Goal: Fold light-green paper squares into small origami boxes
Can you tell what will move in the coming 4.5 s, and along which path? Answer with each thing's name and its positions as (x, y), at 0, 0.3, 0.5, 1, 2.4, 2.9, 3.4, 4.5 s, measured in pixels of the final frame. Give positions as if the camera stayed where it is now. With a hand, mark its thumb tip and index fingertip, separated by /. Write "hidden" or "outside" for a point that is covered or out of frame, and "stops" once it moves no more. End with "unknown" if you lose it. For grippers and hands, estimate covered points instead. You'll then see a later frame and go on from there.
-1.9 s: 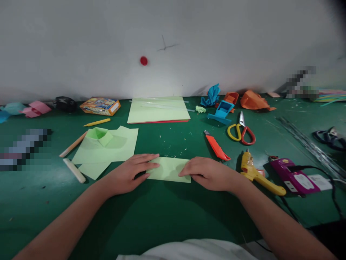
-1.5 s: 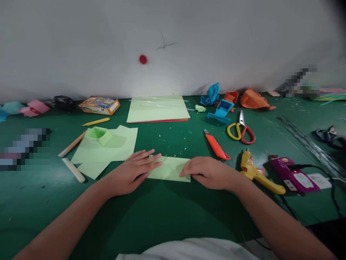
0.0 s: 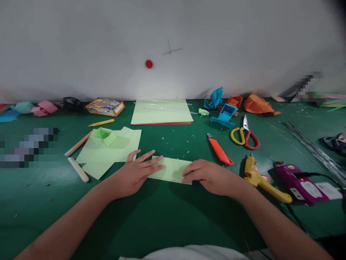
left hand: (144, 172)/(165, 168) (147, 170)/(162, 164) (147, 170)/(161, 163) (148, 173)/(161, 162) (148, 174)/(161, 164) (149, 173)/(159, 164) (162, 181)/(172, 175) (162, 178)/(169, 177)
right hand: (202, 177)/(183, 186) (200, 176)/(183, 186) (199, 177)/(184, 187) (183, 177)/(173, 166) (210, 172)/(191, 161) (197, 166)/(189, 156) (190, 169)/(181, 163) (190, 170)/(180, 168)

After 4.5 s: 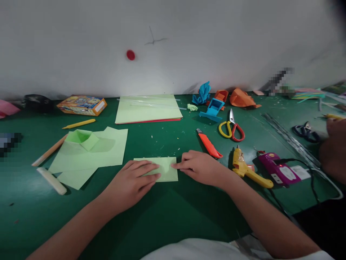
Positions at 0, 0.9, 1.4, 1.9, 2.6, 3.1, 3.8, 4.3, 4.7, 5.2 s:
light-green paper square: (162, 168) (158, 169) (158, 170) (158, 170) (153, 171) (155, 168) (154, 168) (158, 167) (154, 165) (150, 165)
left hand: (153, 181)/(161, 178) (151, 182)/(158, 180) (147, 186)/(158, 178) (146, 184)/(160, 177) (130, 177)/(138, 165) (131, 179)/(138, 164) (135, 178)/(141, 160) (136, 171)/(135, 151) (136, 164)/(128, 146) (138, 163)/(129, 151)
right hand: (182, 168)/(171, 168) (166, 173)/(165, 173) (167, 169)/(167, 161) (178, 164)/(174, 162) (169, 165)/(165, 161) (175, 159)/(177, 146) (169, 179)/(161, 156) (175, 158)/(169, 157) (168, 163)/(169, 174) (167, 163)/(163, 171)

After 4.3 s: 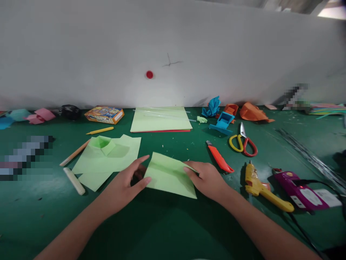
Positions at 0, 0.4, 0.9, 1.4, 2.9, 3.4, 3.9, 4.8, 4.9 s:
light-green paper square: (170, 175) (166, 173) (163, 172) (162, 188) (171, 189) (171, 182) (171, 170) stops
left hand: (149, 177)/(149, 157) (150, 170)/(142, 153) (152, 169)/(143, 157) (155, 178)/(157, 176) (163, 204)/(171, 173) (162, 197)/(170, 178) (162, 182)/(171, 168) (165, 183)/(173, 176) (166, 183)/(173, 177)
right hand: (186, 168)/(180, 166) (180, 172)/(180, 183) (180, 172)/(175, 180) (177, 181)/(177, 183) (192, 173)/(177, 176) (192, 187)/(174, 179) (179, 183)/(170, 173) (184, 182)/(177, 179) (184, 182)/(177, 180)

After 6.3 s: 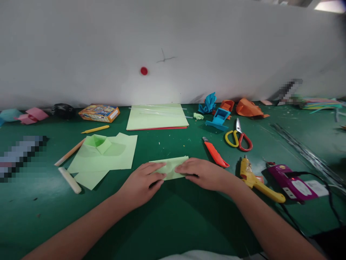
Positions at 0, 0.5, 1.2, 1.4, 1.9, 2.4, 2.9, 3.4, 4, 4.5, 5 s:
left hand: (161, 179)/(166, 178) (160, 181)/(166, 180) (162, 185)/(167, 178) (163, 187)/(166, 181) (164, 187)/(166, 181) (161, 184)/(163, 181) (156, 191)/(168, 175) (148, 190)/(163, 176) (153, 180)/(160, 176) (157, 181)/(164, 165) (155, 176)/(162, 162)
right hand: (186, 178)/(174, 173) (181, 176)/(173, 175) (176, 173)/(167, 163) (173, 175)/(164, 160) (172, 173)/(166, 158) (199, 161)/(183, 156) (200, 162)/(184, 156) (200, 161)/(184, 156) (175, 171)/(172, 158) (186, 160)/(182, 160) (187, 161)/(181, 159)

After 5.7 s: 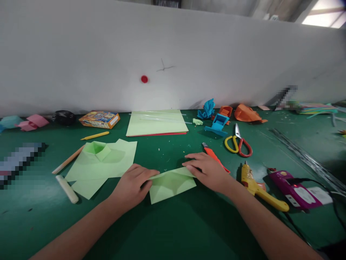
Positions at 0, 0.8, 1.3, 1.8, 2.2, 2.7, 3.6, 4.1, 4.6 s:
light-green paper square: (172, 183) (170, 173) (167, 174) (167, 173) (166, 171) stops
left hand: (150, 177)/(158, 173) (153, 187)/(169, 183) (160, 197)/(171, 181) (163, 200)/(169, 186) (161, 192)/(165, 188) (156, 187)/(170, 186) (157, 189)/(169, 187) (149, 194)/(164, 192) (151, 199)/(161, 194)
right hand: (189, 166)/(182, 165) (190, 167)/(182, 150) (190, 181)/(176, 173) (177, 190)/(173, 191) (177, 183)/(179, 189) (177, 182)/(171, 176) (175, 185)/(167, 181) stops

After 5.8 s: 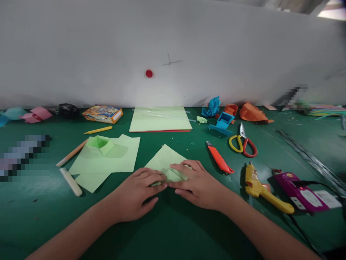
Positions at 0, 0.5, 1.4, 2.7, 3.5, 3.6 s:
left hand: (156, 197)/(169, 187) (156, 197)/(170, 186) (146, 183)/(154, 185) (156, 203)/(173, 196) (158, 207)/(173, 200) (158, 208)/(174, 200)
right hand: (177, 191)/(168, 186) (187, 184)/(189, 190) (188, 178)/(178, 173) (178, 182)/(177, 184) (178, 179)/(179, 183) (178, 179)/(179, 183)

